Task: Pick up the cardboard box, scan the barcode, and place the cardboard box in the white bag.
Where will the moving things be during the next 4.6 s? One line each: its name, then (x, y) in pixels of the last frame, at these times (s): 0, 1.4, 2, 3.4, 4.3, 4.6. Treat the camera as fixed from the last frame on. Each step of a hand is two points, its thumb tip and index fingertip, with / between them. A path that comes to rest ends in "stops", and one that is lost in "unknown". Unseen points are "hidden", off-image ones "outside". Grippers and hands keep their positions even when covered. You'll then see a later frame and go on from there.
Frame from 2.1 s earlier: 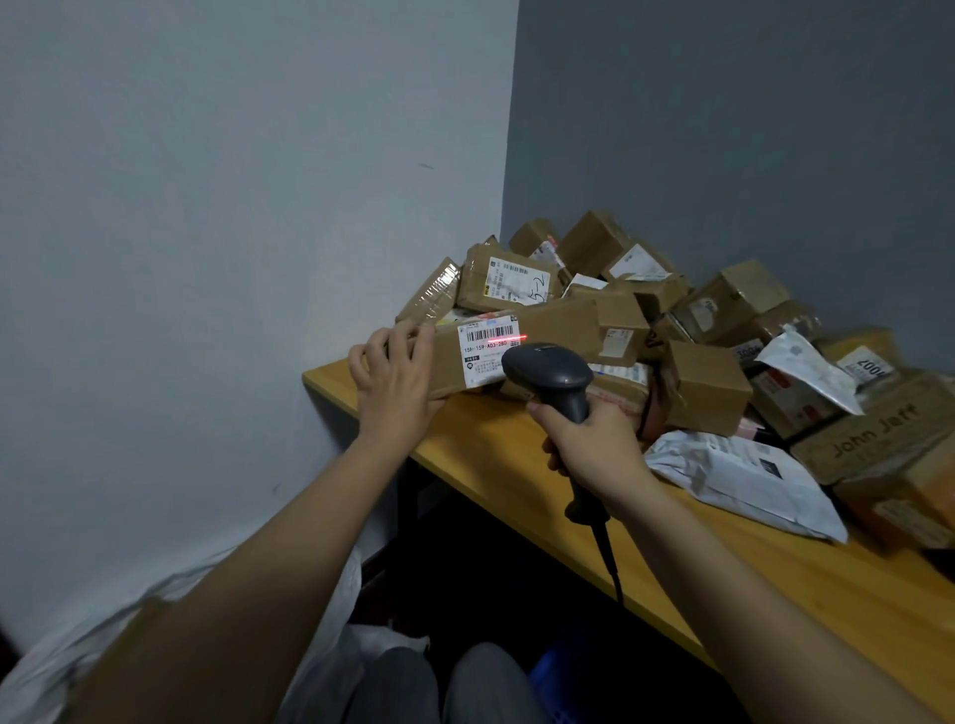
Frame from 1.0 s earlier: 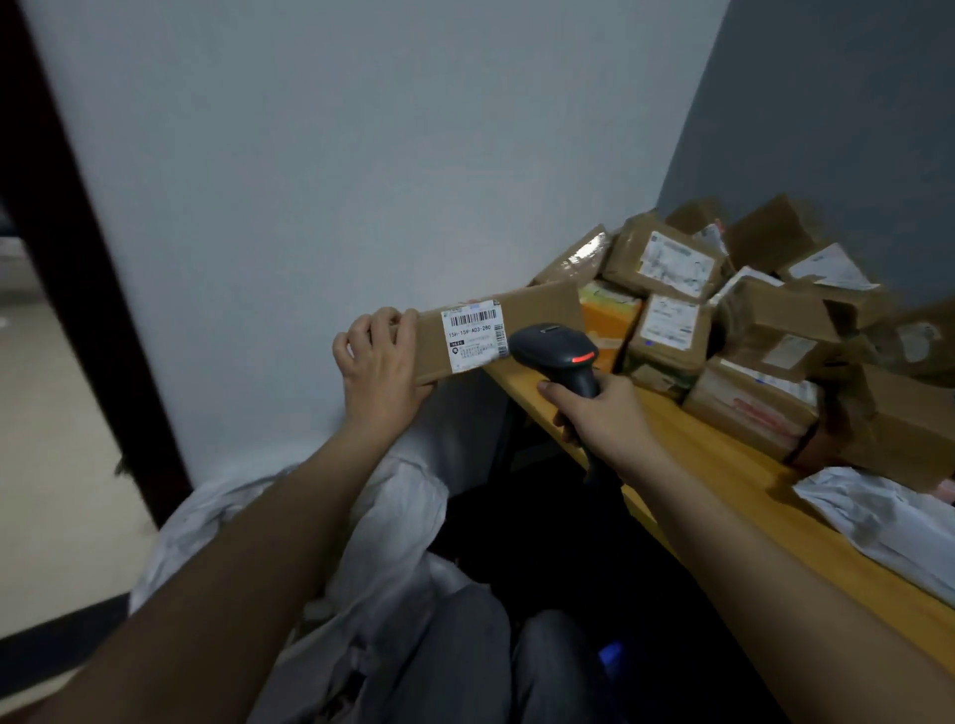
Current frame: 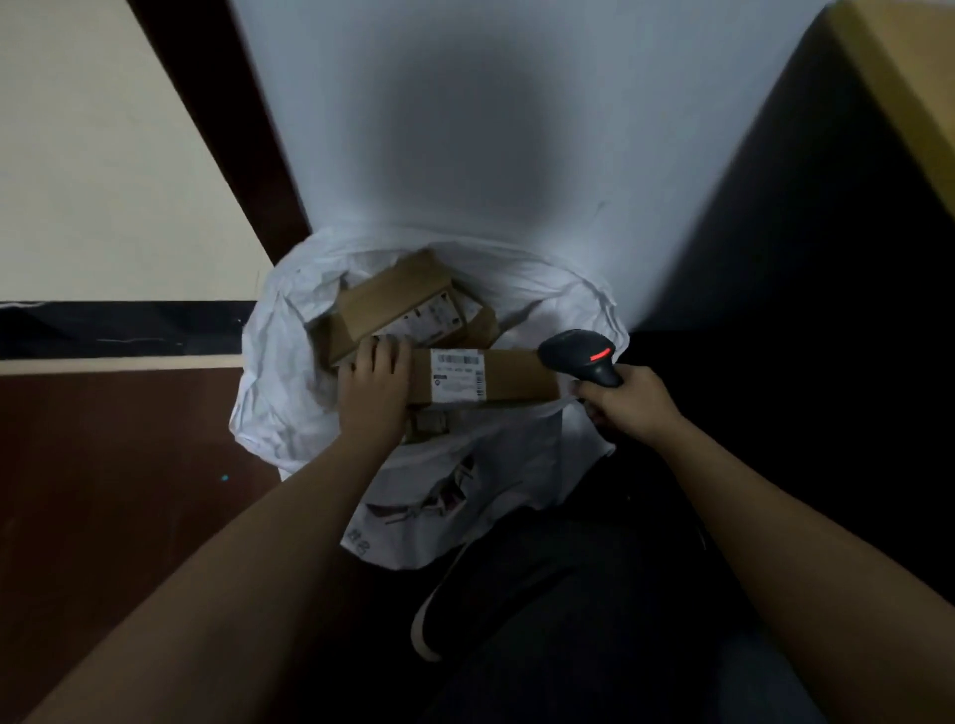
black handheld barcode scanner: (582, 358) (590, 338) (655, 303) (553, 347) (667, 382) (792, 356)
long narrow cardboard box: (455, 376) (470, 355) (488, 342) hidden (523, 387) hidden
white woven bag: (425, 433) (443, 412) (460, 416) stops
left hand: (397, 424)/(391, 362) (432, 399)/(435, 331) (451, 399)/(439, 336) (540, 402)/(507, 386) (475, 452)/(464, 442) (601, 409)/(591, 405)
right hand: (570, 389)/(586, 399) (586, 367)/(593, 354) (682, 337)/(681, 305) (543, 401)/(550, 359) (645, 434)/(661, 412) (761, 415)/(780, 396)

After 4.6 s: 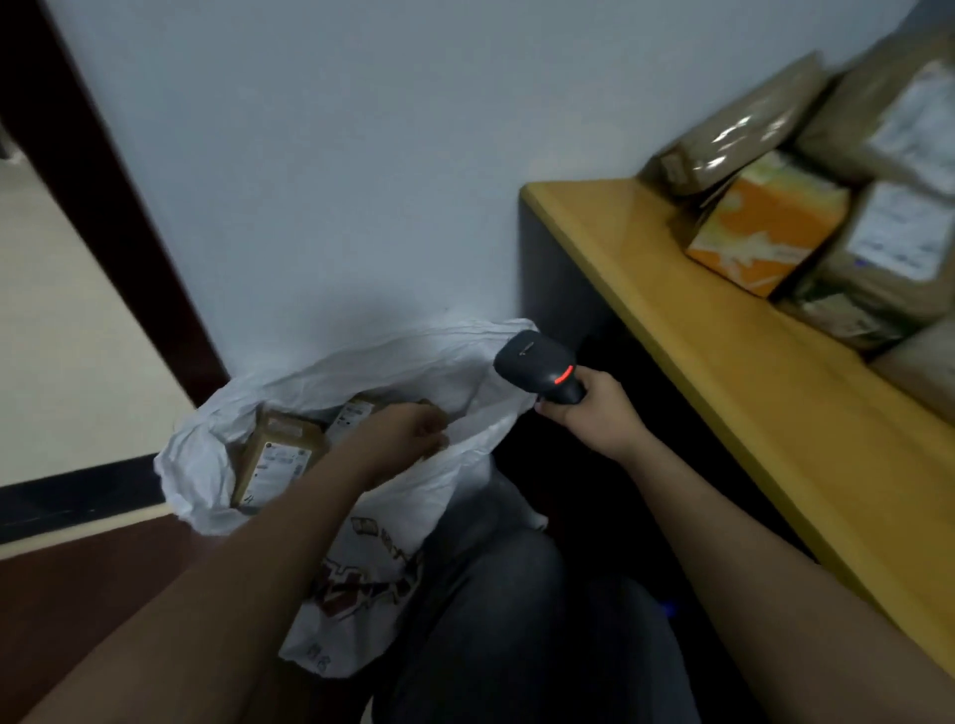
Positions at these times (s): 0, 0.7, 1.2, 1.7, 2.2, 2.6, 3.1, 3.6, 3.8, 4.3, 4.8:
black handheld barcode scanner: (540, 369) outside outside outside outside outside outside outside outside outside outside
white woven bag: (373, 485) (477, 401) stops
left hand: (448, 432)/(446, 434) (930, 277)/(881, 267) outside outside outside (929, 349)/(856, 297) outside (946, 325)/outside outside/(881, 359) outside/(872, 269) outside/(898, 313)
right hand: (537, 408)/(543, 394) outside outside outside outside outside outside outside outside outside outside

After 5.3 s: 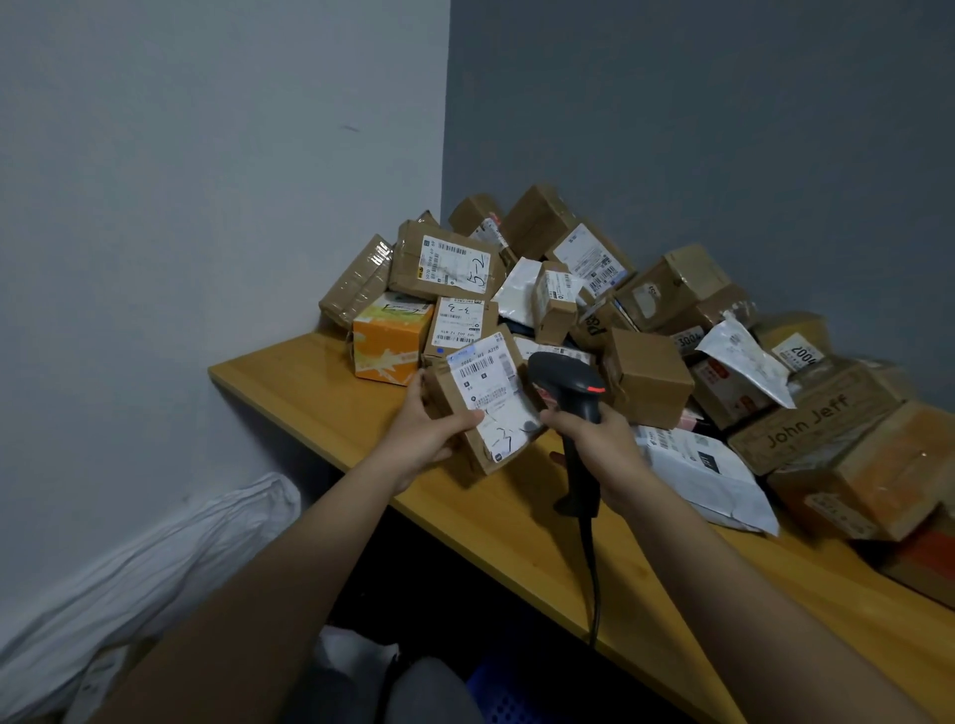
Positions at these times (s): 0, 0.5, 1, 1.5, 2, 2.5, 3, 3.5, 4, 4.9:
black handheld barcode scanner: (569, 387) (568, 399) (552, 413) (556, 418) (473, 412) (219, 467) (241, 494) (331, 418) (598, 351) (651, 362)
small cardboard box with white label marked 3: (483, 400) (473, 403) (479, 404) (480, 400) (389, 395) (63, 558) (110, 655) hidden hidden hidden
cardboard box with red-printed tape: (552, 355) (552, 355) (552, 355) (552, 355) (552, 355) (552, 355) (552, 355) (552, 355) (552, 355) (546, 385)
left hand: (482, 415)/(434, 369) (468, 415)/(413, 347) (475, 419)/(421, 352) (473, 416)/(423, 355) (383, 411)/(326, 361) (63, 575)/(4, 537) (114, 602)/(70, 579) (196, 468)/(203, 455) (471, 369)/(469, 352) (547, 401)/(533, 351)
right hand: (535, 414)/(549, 408) (552, 432)/(566, 439) (535, 444)/(553, 457) (535, 448)/(553, 471) (456, 442)/(472, 460) (209, 500)/(238, 512) (238, 520)/(258, 525) (324, 444)/(342, 455) (579, 377)/(600, 399) (628, 380)/(638, 402)

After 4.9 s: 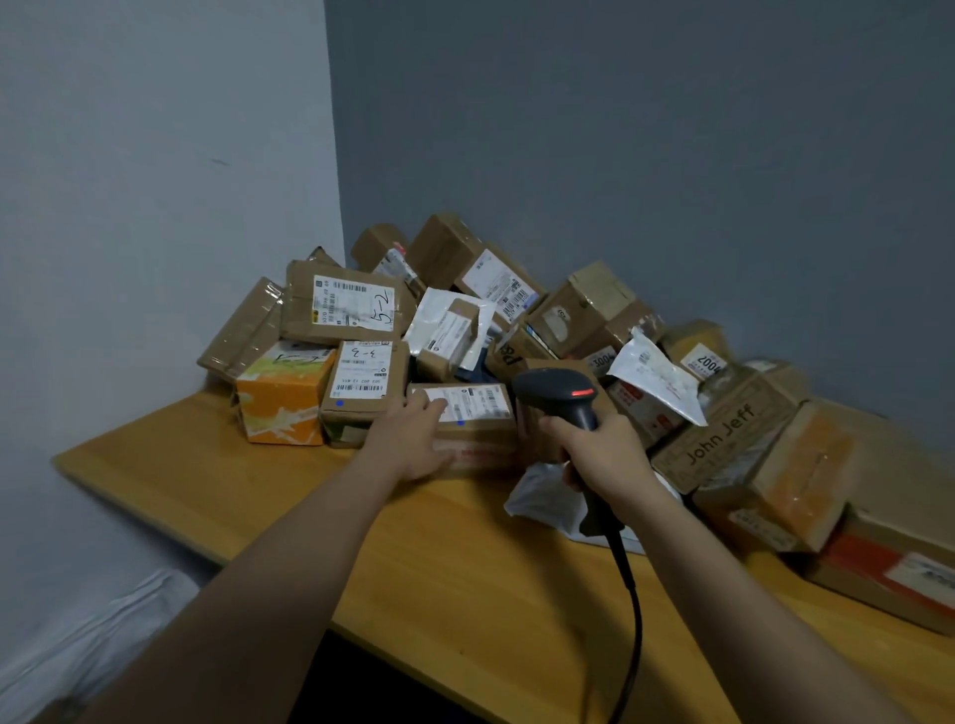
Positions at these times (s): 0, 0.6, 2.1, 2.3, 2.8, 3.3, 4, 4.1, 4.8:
black handheld barcode scanner: (561, 397) (580, 419) (507, 448) (481, 481) (479, 488) (365, 489) (38, 677) (64, 662) (161, 592)
cardboard box with red-printed tape: (464, 425) (478, 481) (407, 460) (407, 465) (413, 465) (290, 475) outside outside outside
left hand: (463, 446)/(444, 392) (480, 492)/(452, 416) (407, 509)/(350, 449) (407, 516)/(360, 443) (413, 508)/(362, 442) (282, 516)/(233, 464) outside outside outside/(17, 701)
right hand: (540, 420)/(553, 441) (563, 438)/(572, 455) (477, 469)/(486, 477) (461, 516)/(474, 525) (458, 525)/(474, 532) (343, 534)/(364, 538) (32, 721)/(71, 723) (57, 707)/(90, 710) (152, 631)/(182, 636)

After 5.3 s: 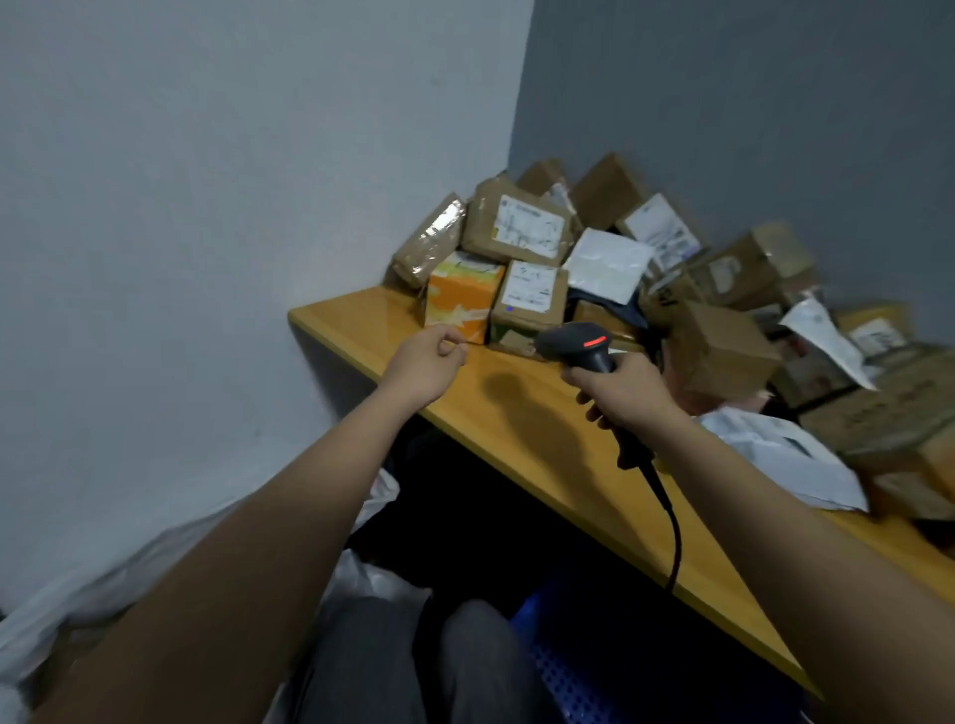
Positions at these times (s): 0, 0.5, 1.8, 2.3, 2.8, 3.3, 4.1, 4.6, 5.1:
black handheld barcode scanner: (579, 349) (720, 330) (686, 414) (694, 411) (618, 332) (323, 403) (344, 471) (319, 483) (312, 427)
white woven bag: (179, 582) (179, 582) (179, 582) (179, 582) (179, 582) (179, 582) (201, 595) (205, 589) (188, 597)
small cardboard box with blue and yellow barcode label: (627, 349) (609, 368) (597, 367) (598, 362) (505, 353) (218, 473) (230, 499) stops
left hand: (466, 340)/(469, 342) (616, 364)/(609, 333) (596, 399)/(576, 325) (597, 397)/(576, 321) (508, 393)/(457, 330) (220, 511)/(154, 484) (291, 543)/(286, 544) (280, 538)/(276, 541) (271, 523)/(262, 529)
right hand: (564, 371)/(575, 383) (701, 350)/(712, 367) (670, 433)/(679, 449) (675, 431)/(683, 445) (588, 353)/(593, 364) (314, 431)/(338, 440) (341, 506)/(342, 494) (322, 529)/(317, 510) (317, 468)/(316, 446)

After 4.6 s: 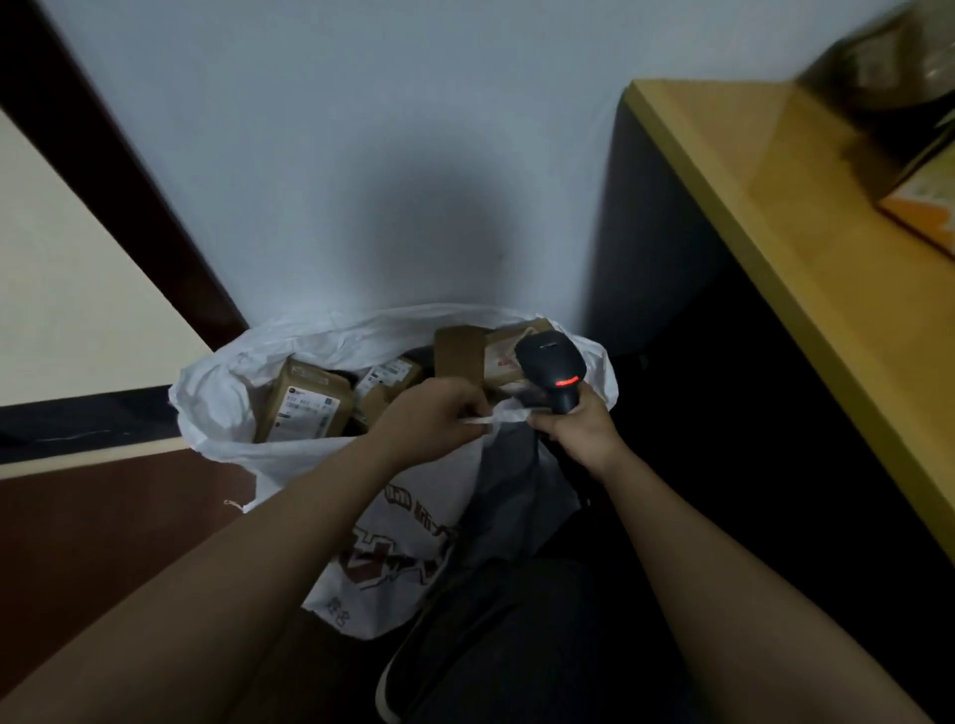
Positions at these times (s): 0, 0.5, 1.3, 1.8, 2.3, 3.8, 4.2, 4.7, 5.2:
black handheld barcode scanner: (552, 367) (595, 303) (607, 373) (602, 369) (617, 367) (647, 285) (658, 361) (672, 348) (747, 388)
white woven bag: (395, 463) (372, 531) (432, 440) (451, 409) (456, 408) (436, 390) (411, 418) (373, 466) (374, 557)
small cardboard box with blue and yellow barcode label: (460, 354) (460, 354) (481, 361) (454, 387) stops
left hand: (489, 421)/(483, 419) (494, 417)/(479, 417) (492, 341)/(473, 356) (486, 336)/(486, 311) (484, 310)/(483, 311) (427, 141)/(425, 150) (485, 282)/(479, 275) (525, 467)/(516, 461) (581, 464)/(556, 475)
right hand: (533, 425)/(537, 398) (575, 366)/(589, 335) (601, 422)/(610, 401) (590, 406)/(603, 397) (587, 389)/(604, 386) (652, 336)/(654, 314) (663, 417)/(669, 399) (693, 412)/(695, 400) (742, 455)/(759, 458)

